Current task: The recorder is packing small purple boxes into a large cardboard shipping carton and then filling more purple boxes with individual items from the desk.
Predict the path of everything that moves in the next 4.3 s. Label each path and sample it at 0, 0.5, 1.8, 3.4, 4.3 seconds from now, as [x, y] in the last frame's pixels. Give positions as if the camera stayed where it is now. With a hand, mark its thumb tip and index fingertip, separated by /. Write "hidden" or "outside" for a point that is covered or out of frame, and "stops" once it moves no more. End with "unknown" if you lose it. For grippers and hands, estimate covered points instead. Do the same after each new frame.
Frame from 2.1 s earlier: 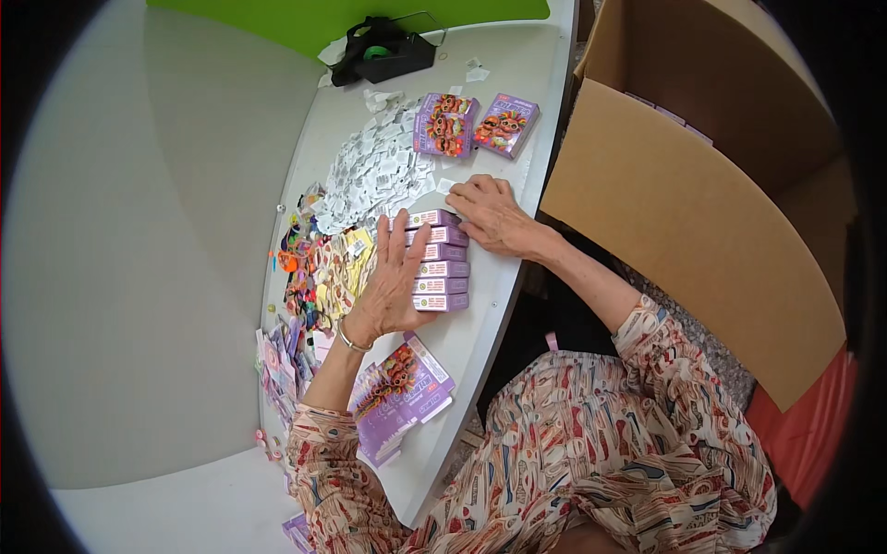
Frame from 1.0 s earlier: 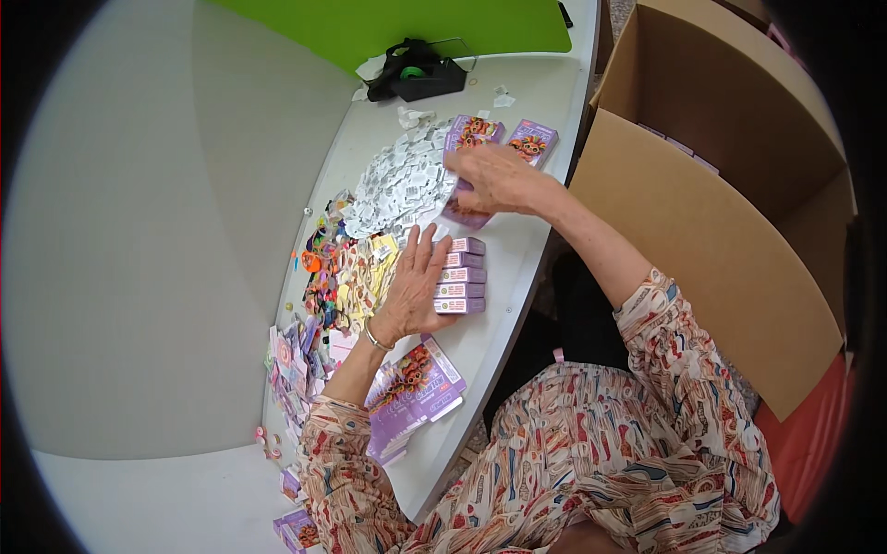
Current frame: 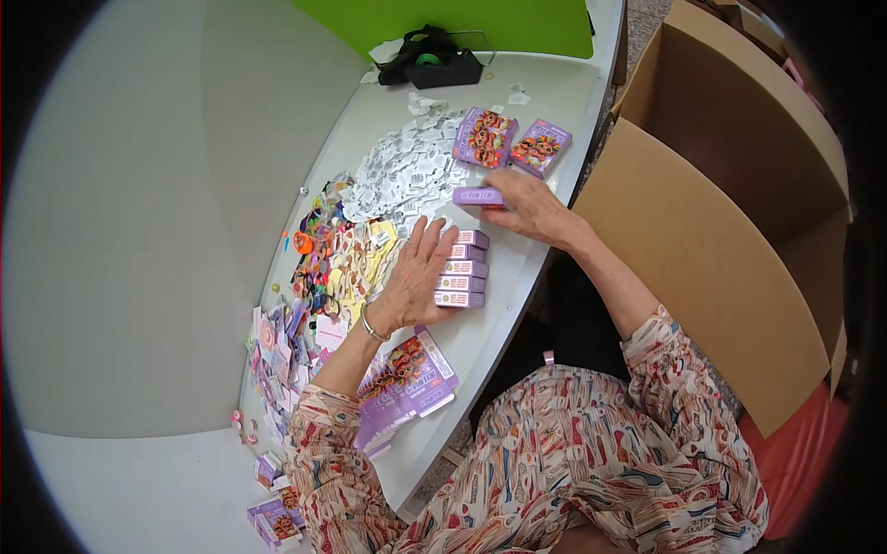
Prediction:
small purple box: [480, 198] [483, 205] [466, 225] stops
small purple box: [541, 147] [541, 147] [541, 147] [469, 197] [466, 208]
right hand: [489, 213]/[493, 191] [483, 220]/[484, 193] [490, 240]/[482, 225] [466, 194]/[474, 178] [461, 212]/[472, 205]

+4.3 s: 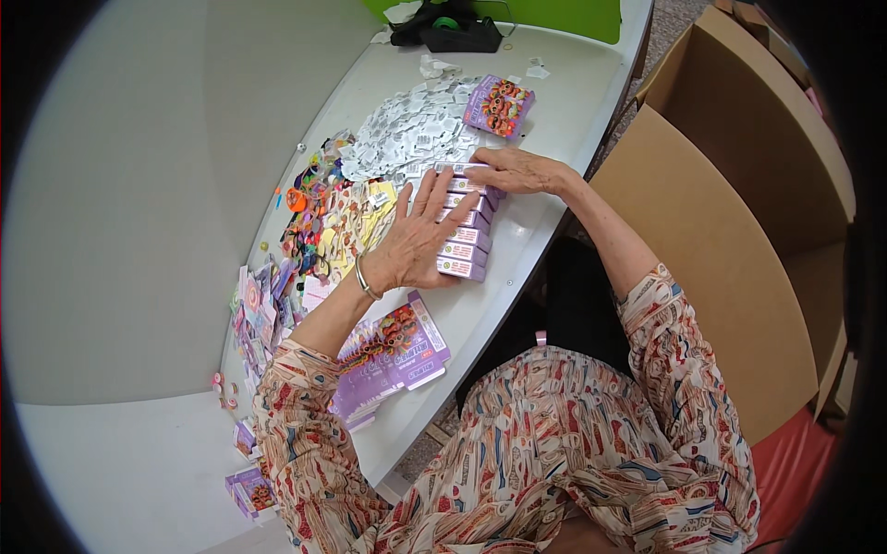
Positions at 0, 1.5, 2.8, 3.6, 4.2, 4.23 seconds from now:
row of small purple boxes: [464, 237] [464, 237] [464, 237] [446, 237] stops
small purple box: [473, 187] [473, 187] [473, 187] [449, 190] [456, 190] [458, 190]
small purple box: [499, 107] [499, 107] [459, 158] [454, 160] [461, 161] [463, 161]
left hand: [453, 276]/[472, 189] [444, 285]/[475, 190] [456, 280]/[461, 188] [461, 303]/[434, 278] [438, 257]/[440, 244] [439, 257]/[441, 245]
right hand: [466, 174]/[476, 170] [468, 172]/[486, 177] [469, 166]/[476, 156] [463, 211]/[476, 166] [451, 181]/[482, 164] [452, 182]/[482, 164]

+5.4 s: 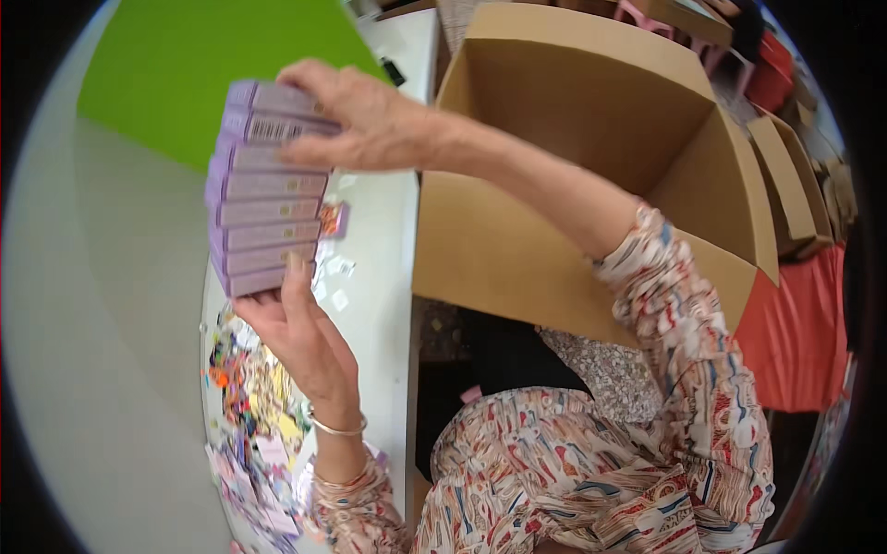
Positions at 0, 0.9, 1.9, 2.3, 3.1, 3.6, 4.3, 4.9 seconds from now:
row of small purple boxes: [266, 212] [562, 191] [586, 259] [594, 276] [593, 279] [594, 277] [587, 277] [585, 277]
small purple box: [266, 159] [577, 181] [598, 240] [603, 254] [592, 258] stops
small purple box: [274, 130] [584, 175] [602, 230] [604, 244] [594, 246] stops
small purple box: [274, 100] [587, 168] [602, 221] [605, 234] [595, 238] stops
left hand: [292, 261]/[251, 249] [566, 213]/[561, 219] [591, 291]/[581, 300] [601, 322]/[566, 319] [570, 301]/[561, 303] [570, 291]/[575, 287] [571, 297]/[580, 291] [569, 299]/[582, 291]
right hand: [285, 161]/[283, 92] [577, 182]/[575, 187] [595, 235]/[594, 242] [598, 241]/[596, 245] [588, 257]/[598, 247] [587, 255]/[606, 241] [589, 254]/[607, 242] [592, 258]/[573, 297]

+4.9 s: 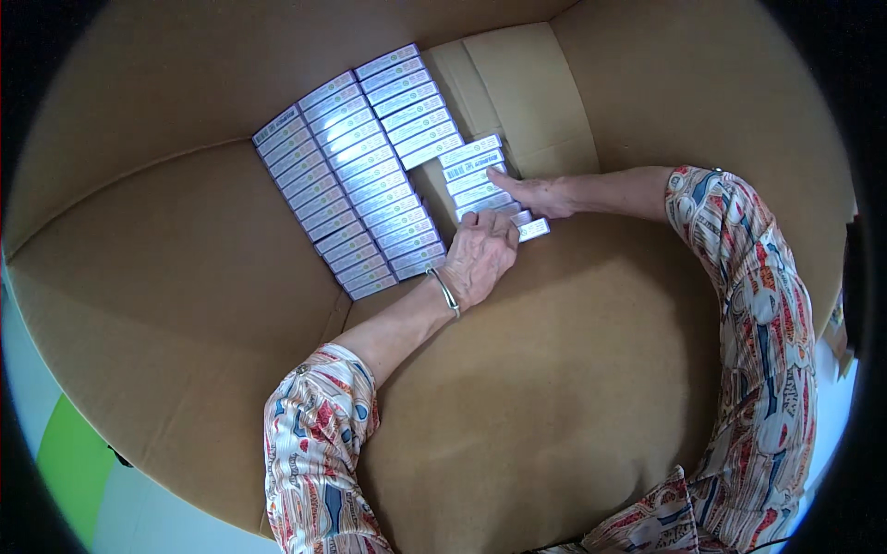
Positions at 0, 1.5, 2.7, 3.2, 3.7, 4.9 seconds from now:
row of small purple boxes: [488, 198] [457, 182] [473, 206] [457, 210] stops
small purple box: [475, 177] [459, 186] [468, 192] [468, 192] hidden hidden
small purple box: [474, 163] [453, 174] [443, 175] [443, 175] [443, 175] hidden
small purple box: [471, 150] [449, 161] [438, 162] [438, 162] [438, 162] hidden
left hand: [494, 251]/[499, 227] [505, 266]/[499, 214] [480, 259]/[465, 199] [475, 248]/[470, 199] [483, 252]/[469, 193] [460, 249]/[465, 184]
right hand: [483, 173]/[483, 215] [464, 147]/[485, 150] [517, 253]/[535, 242] [495, 198]/[518, 206] [456, 170]/[452, 179] [373, 84]/[411, 41]

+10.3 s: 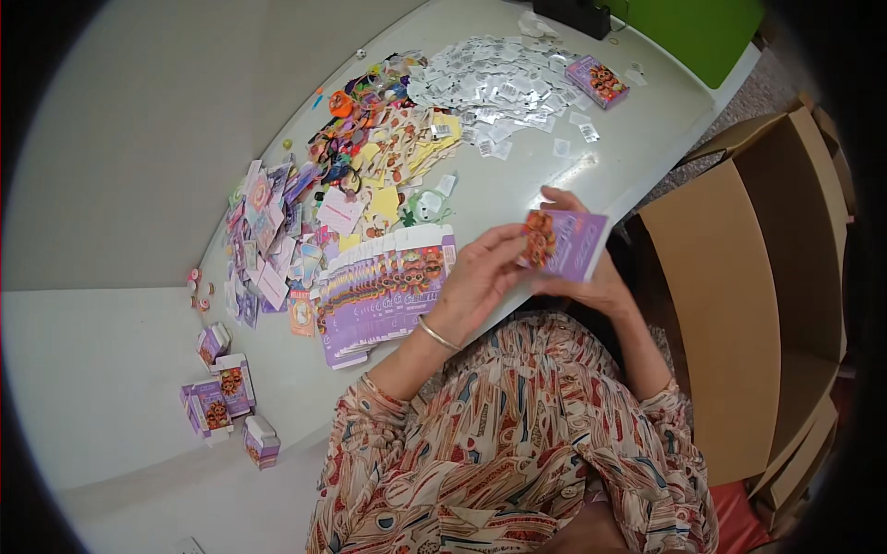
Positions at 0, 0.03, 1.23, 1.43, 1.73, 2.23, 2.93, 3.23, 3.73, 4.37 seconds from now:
purple box with open flaps: [563, 244] [559, 241] [546, 220] [521, 216] [512, 222] [513, 220] [504, 224] [510, 219] [535, 194] [525, 201]
green and white trinket: [428, 206] [428, 206] [428, 206] [428, 206] [428, 206] [427, 211] [476, 208] hidden hidden hidden
left hand: [497, 229]/[509, 220] [503, 233]/[511, 222] [425, 169]/[423, 167] [440, 159]/[440, 161] [475, 211]/[482, 198] [419, 201]/[416, 192] [478, 200]/[477, 192] [488, 196]/[489, 187] [439, 133]/[430, 122] [419, 161]/[413, 151]
right hand: [556, 296]/[564, 189] [548, 286]/[561, 194] [539, 252]/[568, 195] [524, 256]/[551, 205] [512, 260]/[538, 214] [517, 260]/[544, 216] [507, 264]/[534, 222] [510, 259]/[538, 218] [518, 229]/[552, 193] [515, 236]/[551, 184]

